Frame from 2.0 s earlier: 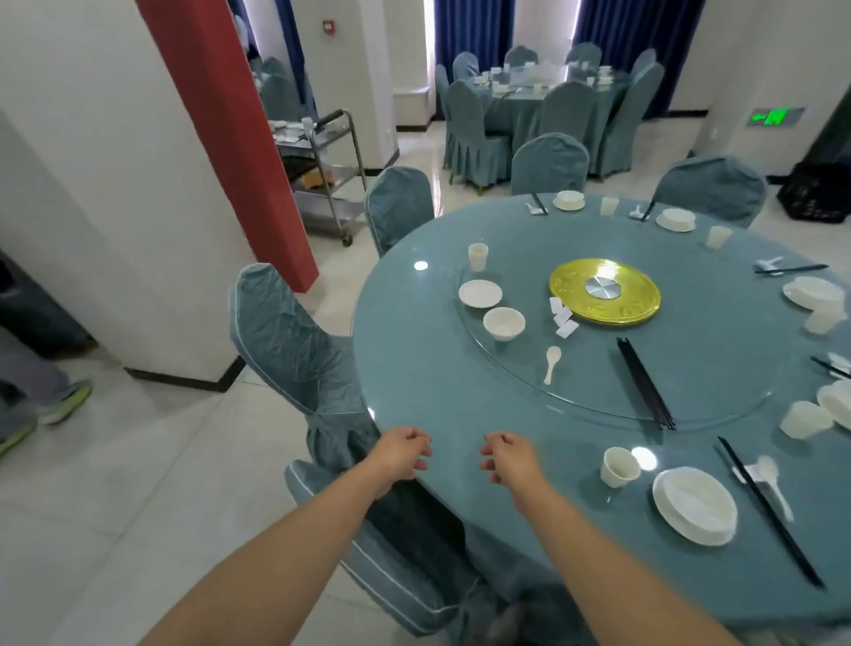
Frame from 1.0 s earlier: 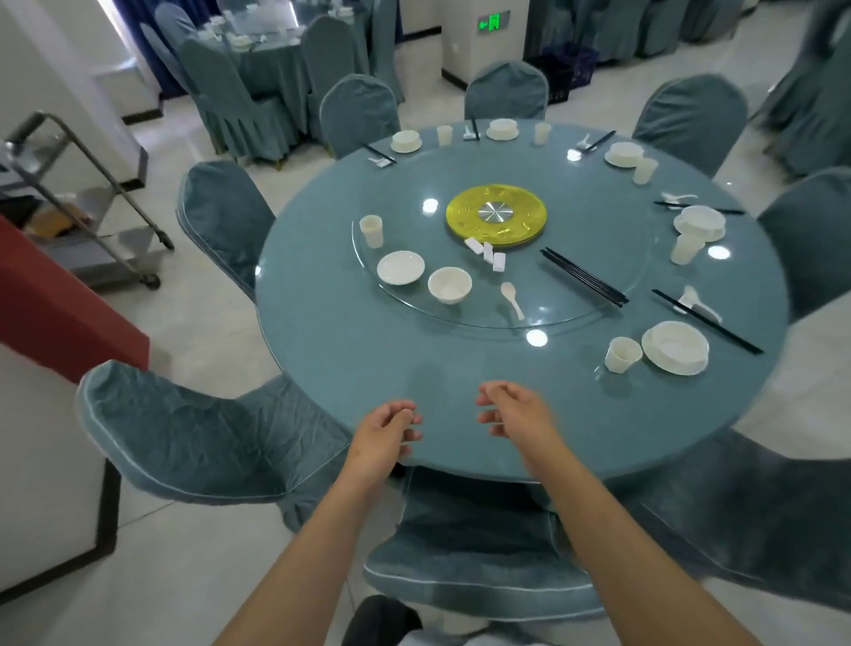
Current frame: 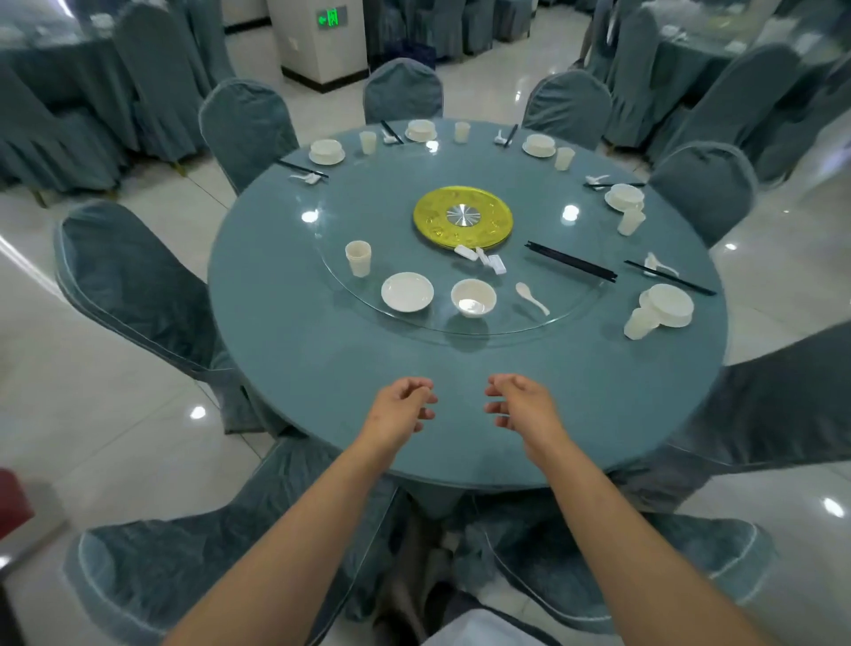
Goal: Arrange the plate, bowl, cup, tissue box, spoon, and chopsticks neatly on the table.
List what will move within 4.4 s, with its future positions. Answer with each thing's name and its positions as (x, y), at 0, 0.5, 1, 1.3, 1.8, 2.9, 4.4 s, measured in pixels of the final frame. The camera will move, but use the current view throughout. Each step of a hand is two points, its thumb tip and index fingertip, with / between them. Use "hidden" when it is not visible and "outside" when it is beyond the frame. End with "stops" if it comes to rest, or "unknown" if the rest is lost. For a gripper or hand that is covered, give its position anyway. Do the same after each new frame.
left hand: (424, 391)/(432, 387) (420, 333)/(427, 332) (440, 290)/(440, 292) (418, 274)/(416, 278) (383, 288)/(380, 294) (379, 290)/(375, 294) (373, 290)/(369, 293)
right hand: (497, 382)/(486, 384) (490, 334)/(483, 336) (495, 298)/(490, 302) (498, 292)/(492, 296) (487, 294)/(489, 295) (496, 298)/(494, 298) (502, 302)/(500, 308)

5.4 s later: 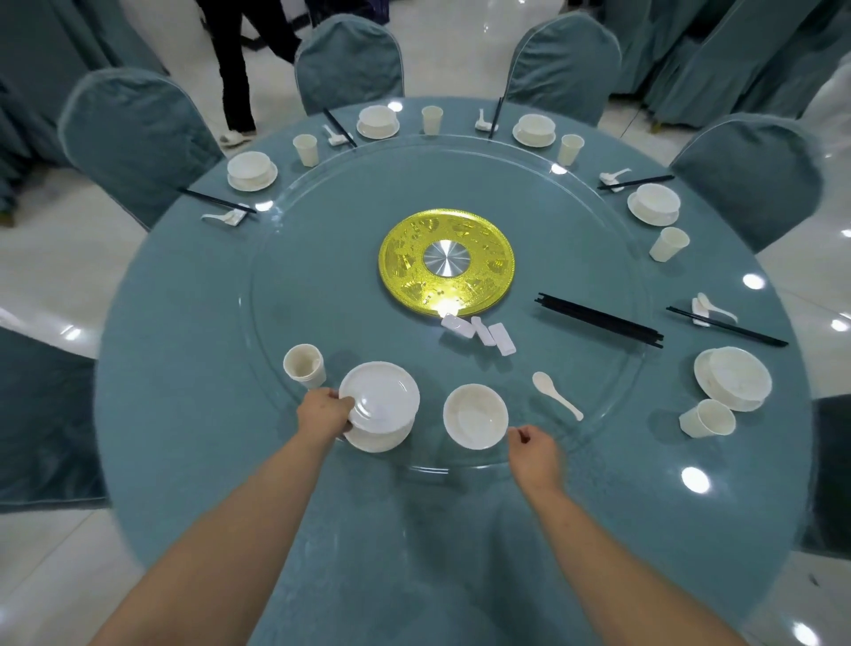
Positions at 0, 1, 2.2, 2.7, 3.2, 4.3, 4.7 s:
white plate: (379, 397) (622, 536) (624, 548) stops
white bowl: (475, 416) (475, 416) (475, 416) (482, 418) (491, 420) (615, 549) (619, 550)
left hand: (347, 405)/(348, 407) (513, 489)/(515, 491) (449, 415)/(452, 414) (451, 415)/(460, 409) (461, 408)/(460, 405) (544, 499)/(539, 500) (536, 501)/(529, 498)
right hand: (515, 434)/(515, 453) (645, 576)/(637, 590) (528, 446)/(521, 453) (507, 435)/(496, 427) (528, 434)/(521, 436) (647, 585)/(639, 583) (655, 584)/(646, 584)

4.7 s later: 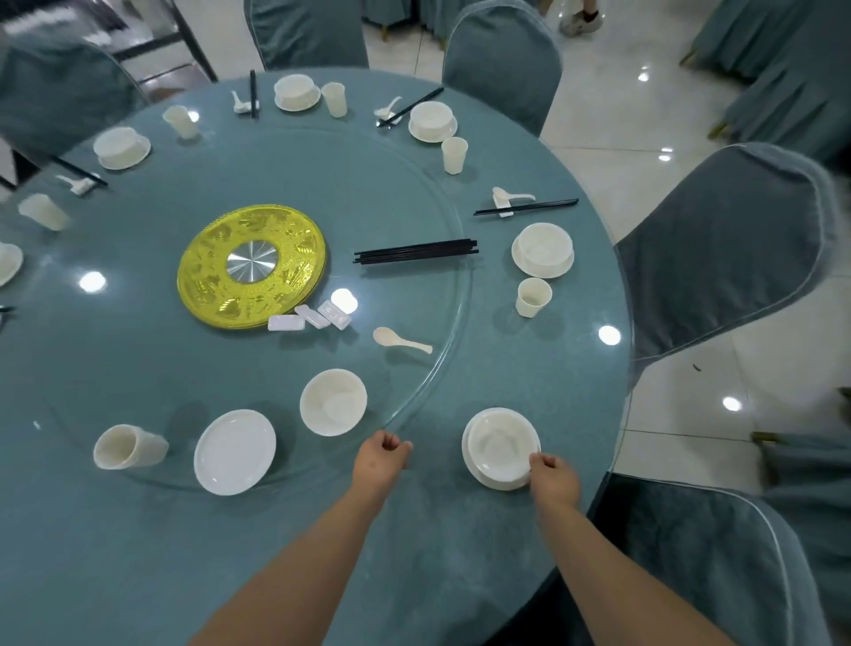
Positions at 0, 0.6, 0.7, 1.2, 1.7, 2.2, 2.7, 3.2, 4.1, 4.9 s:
white cup: (125, 446) (125, 446) (125, 446) (125, 446) (124, 440) (132, 442) (102, 427) (213, 428) (416, 473) (412, 493)
left hand: (407, 449)/(398, 451) (362, 440)/(351, 446) (337, 438)/(326, 445) (172, 456)/(173, 458) (142, 440)/(98, 444) (140, 440)/(104, 443) (116, 433)/(75, 431) (230, 442)/(187, 420) (431, 501)/(403, 456) (407, 502)/(368, 459)
right hand: (534, 458)/(530, 461) (506, 425)/(509, 424) (477, 412)/(478, 410) (306, 397)/(308, 393) (270, 401)/(276, 397) (284, 395)/(290, 394) (282, 392)/(287, 391) (308, 425)/(312, 427) (465, 463)/(463, 467) (439, 450)/(439, 462)

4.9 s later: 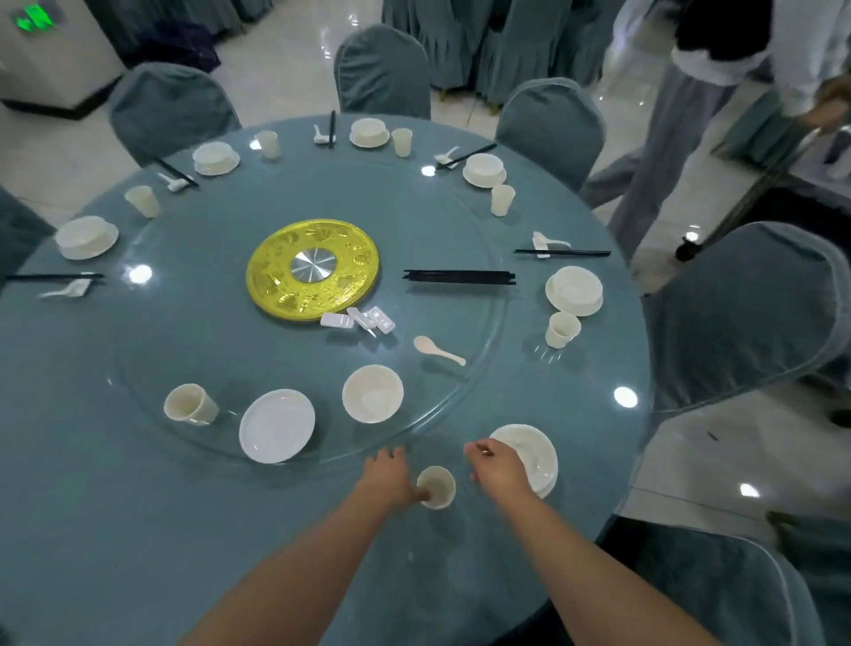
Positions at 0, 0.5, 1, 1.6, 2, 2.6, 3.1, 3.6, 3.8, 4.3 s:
small white rectangular chopstick rest: (360, 318) (360, 318) (360, 318) (360, 318) (360, 318) (360, 318) (360, 318) (294, 325) (296, 328) (327, 350)
left hand: (431, 492)/(398, 449) (348, 480)/(329, 444) (318, 484)/(305, 452) (298, 485)/(282, 460) (330, 464)/(322, 446) (308, 459)/(295, 449) (295, 409)/(298, 419) (295, 345)/(298, 355) (296, 349)/(302, 355) (325, 369)/(329, 375)
right hand: (468, 446)/(466, 457) (427, 422)/(426, 435) (413, 418)/(412, 427) (401, 407)/(396, 415) (408, 410)/(402, 418) (403, 411)/(398, 419) (390, 401)/(386, 410) (374, 391)/(381, 402) stops

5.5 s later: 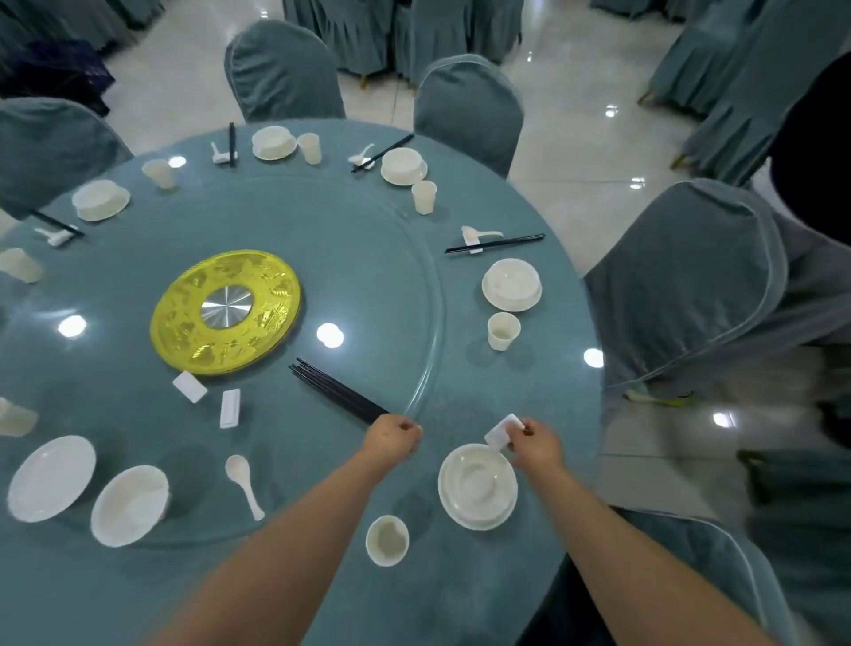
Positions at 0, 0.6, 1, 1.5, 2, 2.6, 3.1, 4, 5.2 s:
small white rectangular chopstick rest: (504, 432) (483, 405) stops
pair of black chopsticks: hidden hidden hidden hidden (348, 390) (348, 393) (342, 394) (366, 448) (513, 431)
left hand: (416, 436)/(419, 445) (403, 402)/(410, 390) (398, 410)/(404, 387) (388, 408)/(396, 381) (323, 459)/(327, 439) (325, 459)/(328, 440) (320, 449)/(325, 445) (361, 442)/(360, 444) (361, 431)/(360, 435)
right hand: (510, 428)/(506, 438) (492, 401)/(498, 402) (489, 394)/(493, 394) (451, 386)/(454, 392) (387, 404)/(392, 410) (394, 409)/(390, 416) (375, 414)/(378, 422) (400, 473)/(403, 485) (537, 440)/(539, 437)

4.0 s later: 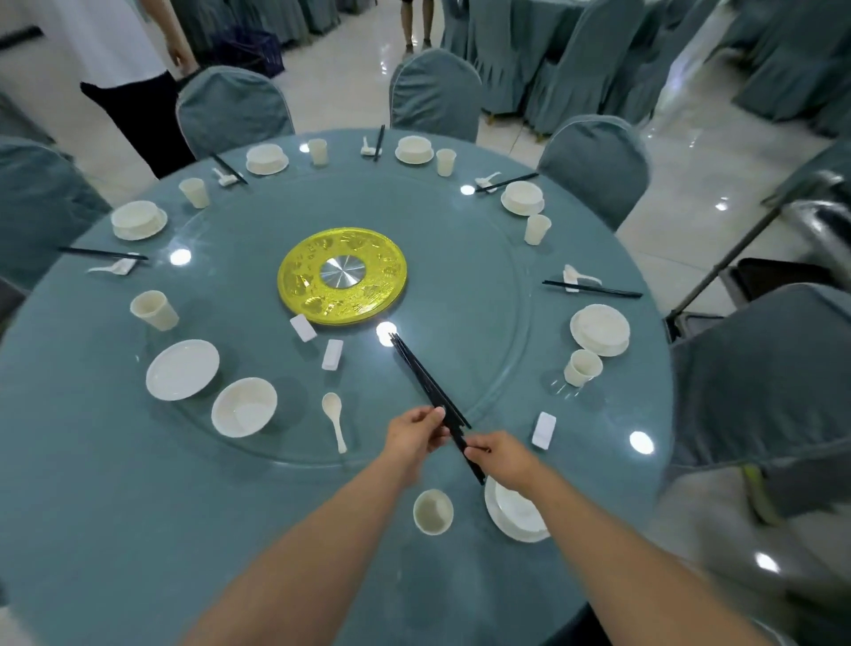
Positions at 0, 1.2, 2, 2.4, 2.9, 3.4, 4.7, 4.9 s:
pair of black chopsticks: (448, 420) (569, 462) (571, 456) stops
white soup spoon: (335, 418) (335, 418) (335, 418) (333, 416) (335, 413) (391, 399) (565, 422) (565, 423)
left hand: (443, 414)/(440, 416) (433, 410)/(430, 414) (423, 391)/(426, 407) (341, 421)/(324, 430) (328, 437)/(323, 445) (405, 419)/(398, 422) (420, 419)/(412, 432) (425, 420)/(416, 431)
right hand: (470, 453)/(468, 464) (593, 478)/(593, 477) (576, 465)/(577, 452) (498, 422)/(503, 418) (466, 423)/(475, 420) (413, 422)/(411, 427) (592, 445)/(583, 437) (596, 447)/(587, 441)

